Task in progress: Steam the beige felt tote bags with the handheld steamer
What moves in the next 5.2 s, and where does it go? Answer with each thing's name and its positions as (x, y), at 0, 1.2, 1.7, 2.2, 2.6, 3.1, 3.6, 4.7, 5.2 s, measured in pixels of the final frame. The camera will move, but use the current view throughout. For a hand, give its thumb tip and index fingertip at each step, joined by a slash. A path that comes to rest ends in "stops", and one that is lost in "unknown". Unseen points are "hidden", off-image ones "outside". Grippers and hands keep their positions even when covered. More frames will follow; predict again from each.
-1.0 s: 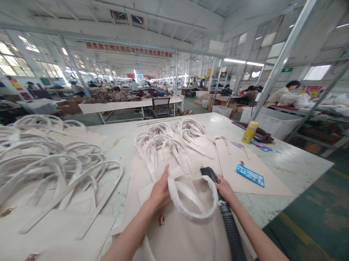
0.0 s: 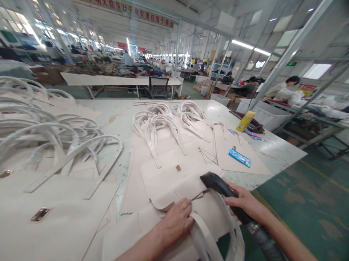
black handheld steamer with hose: (222, 188) (181, 200) (187, 180) (182, 180) (162, 170) (146, 170) (151, 169) (194, 151) (206, 156)
beige felt tote bag: (187, 223) (171, 238) (172, 230) (173, 227) (170, 229) stops
right hand: (227, 199)/(220, 178) (190, 220)/(178, 192) (194, 197)/(188, 174) (186, 199)/(182, 173) (163, 179)/(159, 164) (149, 178)/(142, 168) (153, 180)/(151, 162) (189, 156)/(194, 146) (200, 162)/(206, 151)

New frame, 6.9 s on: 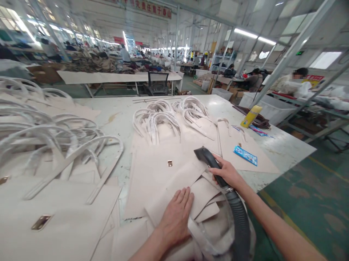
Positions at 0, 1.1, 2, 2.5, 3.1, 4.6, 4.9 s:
black handheld steamer with hose: (210, 162) (177, 197) (187, 199) (176, 213) (233, 197) (196, 155) (201, 155)
beige felt tote bag with gold clasp: (183, 196) (182, 213) (178, 207) (175, 217) (185, 199) (176, 180) (179, 179)
left hand: (190, 222)/(194, 196) (177, 238)/(178, 215) (159, 235)/(159, 204) (162, 234)/(158, 201) (189, 246)/(195, 206) (169, 188)/(171, 187) (169, 184)/(170, 185)
right hand: (210, 171)/(211, 155) (188, 214)/(175, 188) (196, 222)/(191, 189) (183, 240)/(178, 200) (238, 216)/(240, 190) (194, 157)/(196, 149) (199, 155)/(201, 150)

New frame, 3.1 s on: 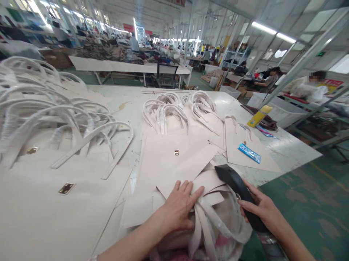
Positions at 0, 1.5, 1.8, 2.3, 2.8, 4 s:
black handheld steamer with hose: (236, 183) (203, 146) (207, 146) (196, 150) (196, 141) (148, 132)
beige felt tote bag with gold clasp: (188, 185) (179, 165) (180, 164) (175, 174) (174, 170) (166, 180)
left hand: (193, 220)/(200, 189) (177, 172)/(178, 171) (176, 169)/(177, 169) (177, 174)/(178, 172) (176, 176)/(180, 172) (176, 180)/(180, 174)
right hand: (240, 199)/(243, 180) (201, 148)/(203, 140) (206, 146)/(207, 142) (198, 154)/(197, 144) (196, 146)/(200, 136) (147, 138)/(146, 127)

